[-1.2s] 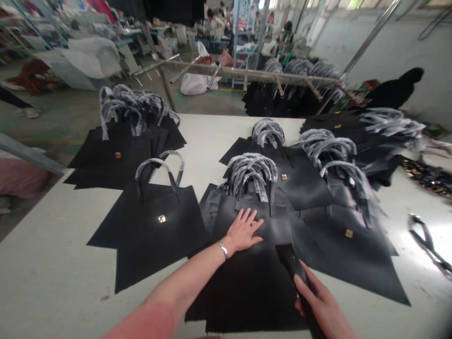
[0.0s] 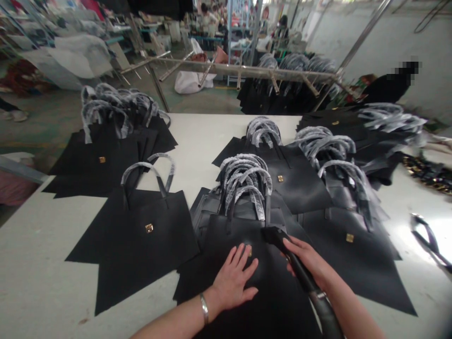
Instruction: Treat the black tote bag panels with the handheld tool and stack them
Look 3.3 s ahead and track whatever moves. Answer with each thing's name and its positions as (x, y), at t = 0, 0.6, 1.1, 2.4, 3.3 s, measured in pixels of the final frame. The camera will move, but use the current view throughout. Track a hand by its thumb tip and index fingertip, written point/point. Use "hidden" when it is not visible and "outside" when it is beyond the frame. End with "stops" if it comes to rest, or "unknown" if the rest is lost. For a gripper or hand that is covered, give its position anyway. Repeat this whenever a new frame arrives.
black handheld nozzle tool with hose: (291, 256) (298, 244) outside outside outside
left hand: (257, 292)/(258, 261) (258, 291)/(258, 261) (258, 280)/(261, 259) (300, 319)/(300, 314) (298, 298)/(298, 303)
right hand: (281, 237)/(279, 236) (293, 227)/(291, 227) outside outside outside

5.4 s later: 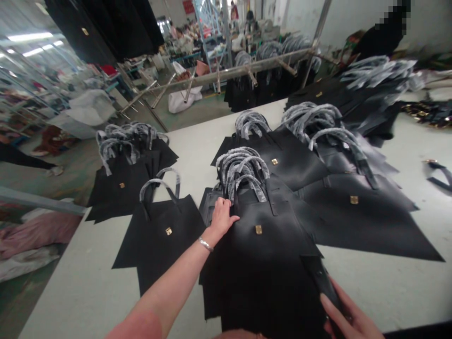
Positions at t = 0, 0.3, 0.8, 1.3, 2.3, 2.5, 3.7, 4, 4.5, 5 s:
black handheld nozzle tool with hose: hidden (296, 267) (258, 230) (260, 233) (268, 235) (261, 252) (276, 248) (270, 255) (280, 248) (280, 257)
black tote bag panel with gold clasp: (260, 259) (269, 262) (263, 250) (265, 248) (271, 252) (272, 250) (276, 242) (278, 244) (276, 240) (279, 245)
left hand: (238, 217)/(232, 208) (236, 216)/(238, 214) (238, 217)/(241, 220) (237, 217)/(238, 224) (238, 219)/(241, 222) (239, 219)/(242, 222) (243, 228)/(242, 220) (246, 223)/(245, 219) (242, 221)/(244, 217) (251, 225)/(250, 231)

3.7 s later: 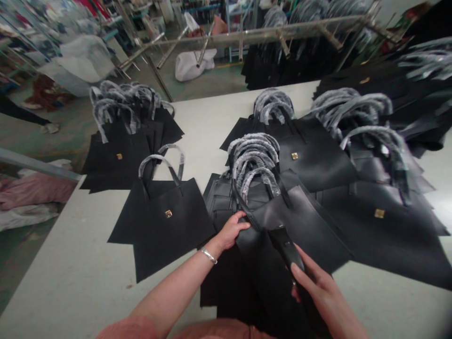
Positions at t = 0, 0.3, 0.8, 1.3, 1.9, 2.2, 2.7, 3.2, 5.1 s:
black handheld nozzle tool with hose: (291, 257) (283, 263) (295, 257) (290, 264) (291, 264) (290, 264) (285, 262) (281, 252) (392, 338)
black tote bag panel with gold clasp: (290, 250) (291, 252) (290, 247) (289, 249) (288, 250) (289, 250) (284, 250) (286, 250) (285, 285)
left hand: (253, 227)/(252, 217) (258, 222)/(255, 216) (252, 219)/(255, 214) (260, 223)/(259, 229) (261, 221)/(259, 224) (257, 219)/(261, 216) (253, 225)/(252, 211) (264, 229)/(256, 221) (214, 194)/(215, 190)
right hand: (292, 261)/(292, 246) (284, 269)/(283, 250) (296, 264)/(296, 248) (289, 270)/(292, 253) (289, 273)/(294, 254) (289, 272)/(294, 254) (286, 271)/(286, 251) (283, 258)/(280, 241) (379, 329)/(370, 305)

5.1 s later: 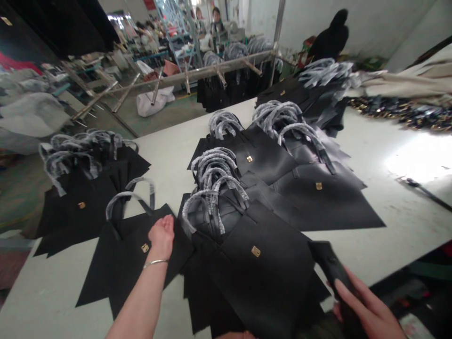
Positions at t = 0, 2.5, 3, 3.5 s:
black handheld nozzle tool with hose: (338, 281) hidden hidden (250, 295)

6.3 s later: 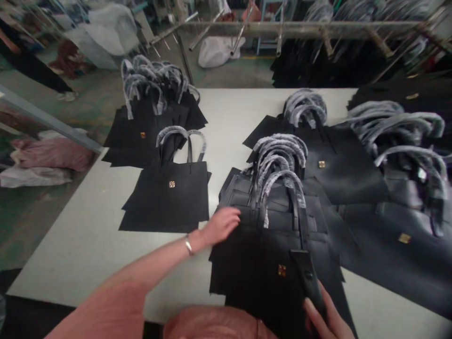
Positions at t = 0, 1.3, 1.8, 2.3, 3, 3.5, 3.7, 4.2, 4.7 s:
black handheld nozzle tool with hose: (309, 282) (261, 265) (259, 266) (252, 258) (263, 276) (263, 273) (263, 272) (252, 251) (249, 252)
black tote bag panel with gold clasp: (282, 287) (298, 285) (299, 285) (298, 289) (298, 294) (299, 293) stops
left hand: (232, 222)/(233, 218) (282, 291)/(289, 278) (282, 291)/(289, 277) unknown
right hand: (305, 295)/(311, 278) (257, 269)/(258, 252) (256, 270)/(256, 255) (253, 269)/(255, 250) (262, 286)/(262, 264) (262, 280)/(262, 260) (262, 279)/(262, 260) (248, 254)/(254, 241) (247, 257)/(251, 243)

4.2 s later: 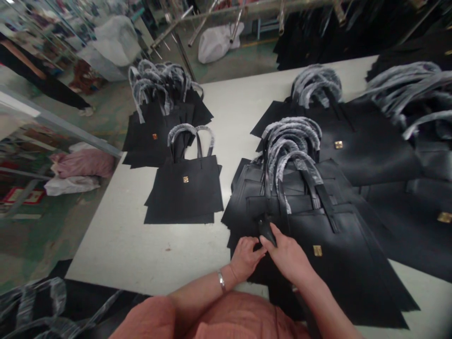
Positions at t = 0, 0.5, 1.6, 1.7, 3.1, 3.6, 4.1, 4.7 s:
black handheld nozzle tool with hose: (269, 236) (266, 237) (344, 256) (359, 262) (346, 244) (398, 266) (398, 260) (367, 246)
black tote bag panel with gold clasp: (320, 273) (320, 273) (308, 269) stops
left hand: (263, 253)/(266, 248) (261, 254)/(266, 252) (283, 269)/(289, 264) (301, 273)/(309, 265) (314, 262)/(322, 253) (331, 256)/(329, 244) (336, 259)/(342, 242) (337, 268)/(339, 246)
right hand: (265, 239)/(270, 227) (264, 241)/(268, 229) (337, 254)/(335, 240) (350, 253)/(346, 244) (341, 238)/(329, 229) (383, 243)/(373, 240) (382, 234)/(372, 233) (358, 233)/(348, 229)

